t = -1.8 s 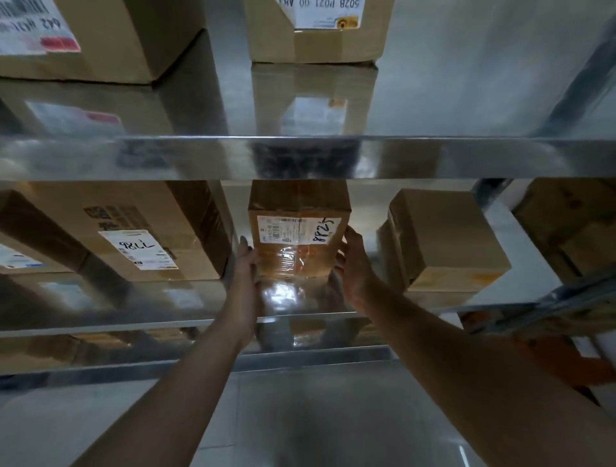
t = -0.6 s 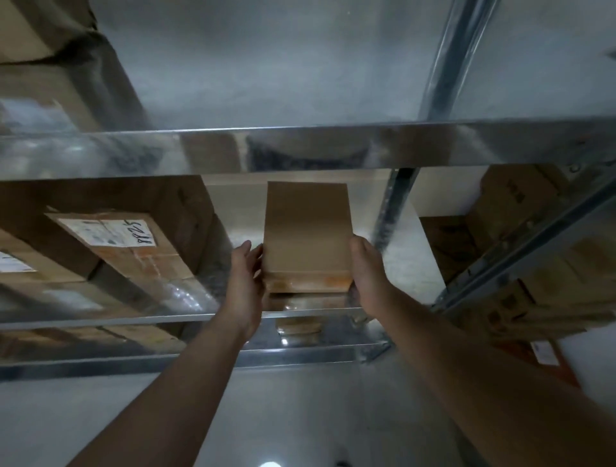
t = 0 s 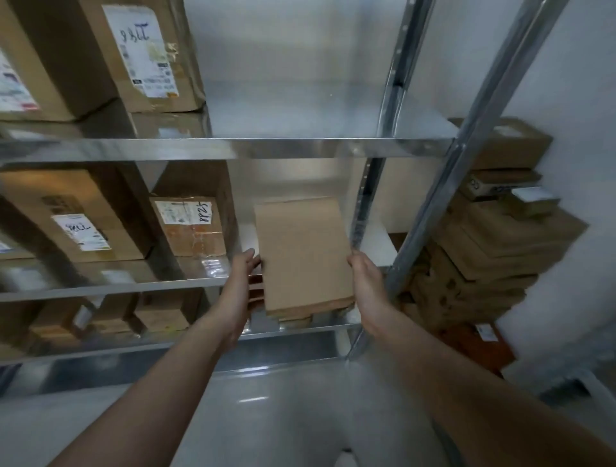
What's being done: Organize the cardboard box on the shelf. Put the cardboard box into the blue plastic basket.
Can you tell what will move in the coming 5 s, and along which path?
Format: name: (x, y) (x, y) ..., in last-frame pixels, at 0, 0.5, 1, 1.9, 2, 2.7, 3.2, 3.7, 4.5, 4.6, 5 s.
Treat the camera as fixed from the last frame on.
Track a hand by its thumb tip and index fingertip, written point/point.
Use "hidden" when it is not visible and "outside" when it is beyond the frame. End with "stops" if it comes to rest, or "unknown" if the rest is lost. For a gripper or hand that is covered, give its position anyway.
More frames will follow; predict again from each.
cardboard box with orange tape patches and handwritten characters: (304, 256) (311, 251) (331, 243) (350, 225) (351, 222) (355, 230) (343, 226) (335, 229) (134, 312) (72, 333) outside
left hand: (248, 249)/(272, 259) (220, 250)/(253, 254) (243, 244)/(274, 234) (264, 217)/(295, 221) (270, 217)/(300, 224) (259, 224)/(296, 239) (269, 224)/(281, 208) (264, 237)/(271, 213) outside outside outside
right hand: (350, 262)/(337, 263) (375, 260)/(355, 260) (421, 236)/(391, 241) (443, 227)/(418, 212) (443, 226)/(418, 209) (444, 212)/(414, 209) (432, 213)/(404, 223) (420, 214)/(398, 204) (202, 279)/(184, 265) (138, 298)/(120, 284) outside

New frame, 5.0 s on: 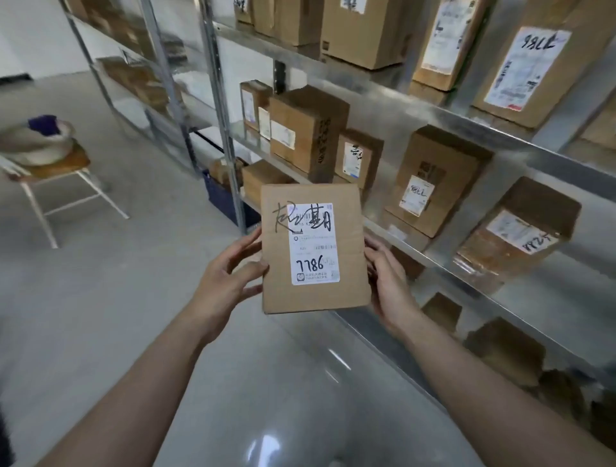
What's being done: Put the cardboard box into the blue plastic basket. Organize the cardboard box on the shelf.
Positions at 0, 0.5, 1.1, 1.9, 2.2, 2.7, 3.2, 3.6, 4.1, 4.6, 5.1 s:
cardboard box with orange tape patches and handwritten characters: (314, 247) (190, 167) (134, 121) (188, 118) (209, 131) (234, 163) (241, 180) (243, 194) stops
left hand: (265, 263)/(263, 228) (157, 177)/(153, 157) (109, 124)/(110, 117) (176, 121)/(181, 117) (200, 132)/(205, 127) (226, 160)/(231, 159) (241, 176)/(237, 179) (241, 186)/(241, 195) (239, 177)/(242, 179) (217, 146)/(225, 147) (156, 91)/(166, 85)
right hand: (363, 247)/(355, 233) (228, 167)/(219, 163) (164, 126)/(164, 126) (201, 122)/(205, 124) (221, 137)/(226, 140) (242, 172)/(246, 173) (245, 183)/(243, 189) (250, 197)/(250, 203) (247, 188)/(252, 189) (227, 148)/(234, 148) (169, 100)/(180, 94)

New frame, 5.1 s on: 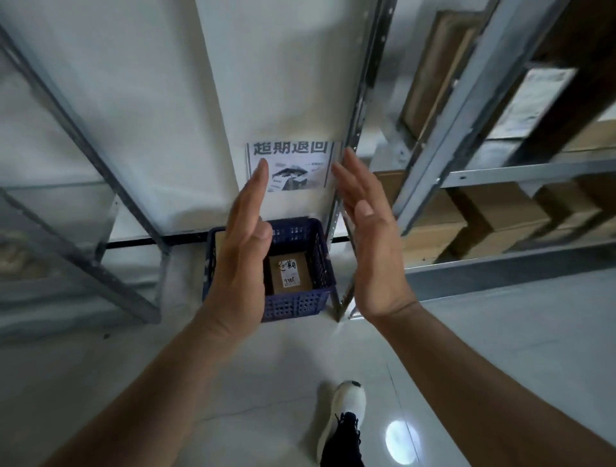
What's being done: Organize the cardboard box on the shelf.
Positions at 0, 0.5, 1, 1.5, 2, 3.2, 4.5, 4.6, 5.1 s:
large cardboard box with 6166 sticker and blue-white label: (425, 226) (425, 226) (425, 226) (425, 226) (411, 224) (442, 225) (442, 220) (443, 221) (442, 234)
left hand: (267, 215)/(268, 166) (578, 257)/(559, 202) (536, 243)/(521, 214) (468, 215)/(460, 196) (433, 200)/(406, 211) (444, 240)/(450, 241) (420, 271)/(428, 258) (420, 272)/(422, 256) (431, 274)/(433, 264)
right hand: (355, 204)/(345, 158) outside/(612, 188) (584, 242)/(557, 216) (495, 210)/(480, 197) (475, 205)/(457, 210) (514, 232)/(499, 227) (491, 251)/(482, 248) (498, 252)/(482, 246) (490, 248)/(478, 238)

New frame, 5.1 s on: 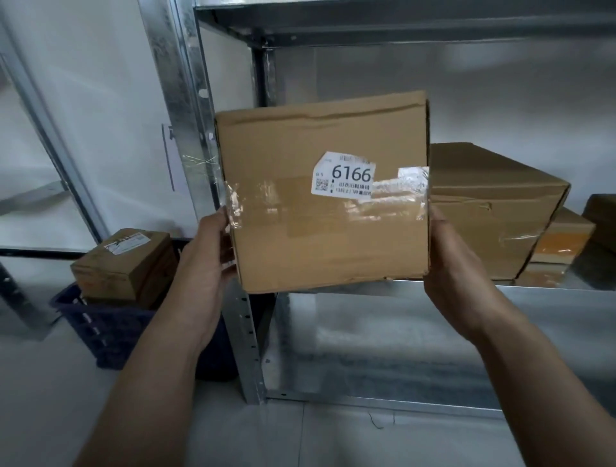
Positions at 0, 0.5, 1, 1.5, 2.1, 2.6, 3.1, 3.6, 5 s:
large cardboard box with 6166 sticker and blue-white label: (325, 193) (330, 216) (341, 197) (340, 190) (323, 198) (308, 192) (307, 187) stops
large creased cardboard box with 7786 label: (491, 210) (491, 210) (491, 210) (491, 210) (491, 210) (491, 210) (491, 210) (491, 210) (474, 214)
left hand: (226, 205)/(259, 206) (220, 218)/(245, 224) (233, 204)/(263, 209) (250, 209)/(271, 204) (269, 218)/(280, 206) (263, 215)/(241, 206) (305, 194)/(296, 149) (440, 150)/(424, 143) (401, 174)/(441, 216)
right hand: (415, 220)/(390, 201) (426, 226)/(395, 211) (433, 208)/(403, 225) (433, 241)/(406, 197) (375, 201)/(371, 197) (355, 188)/(352, 187) (377, 143)/(398, 113) (577, 123)/(563, 113) outside/(578, 196)

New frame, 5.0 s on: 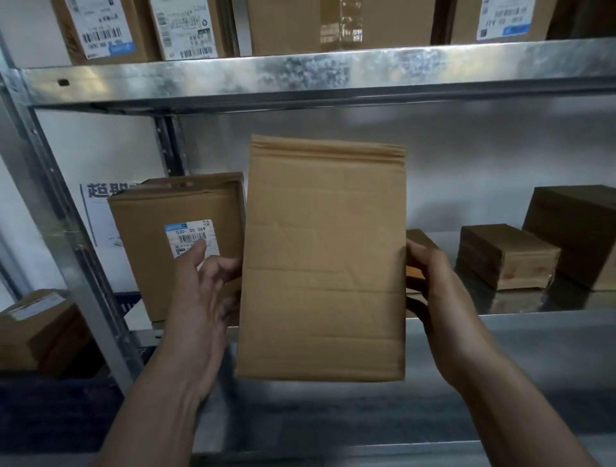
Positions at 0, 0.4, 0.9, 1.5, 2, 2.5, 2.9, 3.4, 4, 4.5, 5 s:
large creased cardboard box with 7786 label: (323, 260) (327, 245) (330, 212) (341, 233) (339, 266) (348, 247) (333, 248) (334, 229) (317, 232) (313, 226) (313, 226)
left hand: (203, 240)/(248, 272) (191, 226)/(243, 248) (203, 228)/(249, 230) (210, 234)/(264, 240) (205, 237)/(267, 244) (198, 231)/(250, 272) (197, 230)/(257, 255) (212, 240)/(253, 226) (249, 263)/(257, 244) (257, 265)/(287, 247) (408, 239)/(421, 230)
right hand: (411, 246)/(379, 242) (418, 245)/(389, 238) (412, 247)/(396, 240) (414, 253)/(392, 248) (414, 253)/(383, 252) (444, 246)/(386, 259) (418, 263)/(390, 251) (388, 272)/(385, 237) (360, 259)/(363, 225) (407, 233)/(397, 218) (454, 243)/(450, 233)

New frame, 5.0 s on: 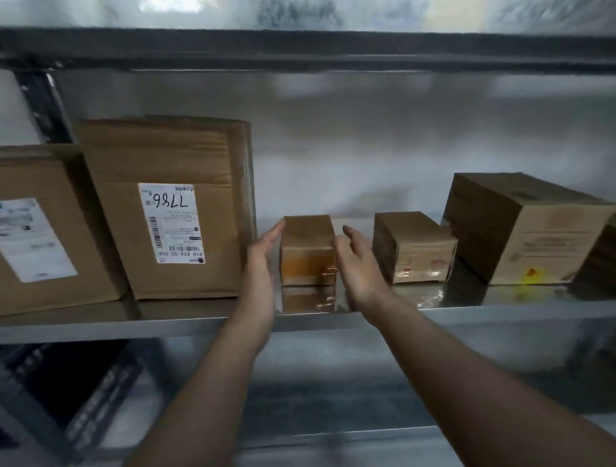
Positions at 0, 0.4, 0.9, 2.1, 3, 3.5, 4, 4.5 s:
small cardboard box with orange tape strip: (308, 250) (316, 234) (319, 245) (317, 238) (309, 242) (313, 246) (307, 240) (310, 246)
left hand: (268, 228)/(291, 218) (276, 220)/(293, 225) (254, 243)/(295, 241) (242, 245)/(280, 247) (231, 243)/(272, 248) (228, 249)/(271, 264) (244, 251)/(276, 266) (256, 262)/(278, 257)
right hand: (335, 233)/(343, 221) (365, 225)/(345, 232) (363, 256)/(353, 244) (377, 247)/(355, 241) (358, 255)/(347, 247) (368, 258)/(345, 249) (343, 268)/(336, 252) (331, 278)/(328, 255)

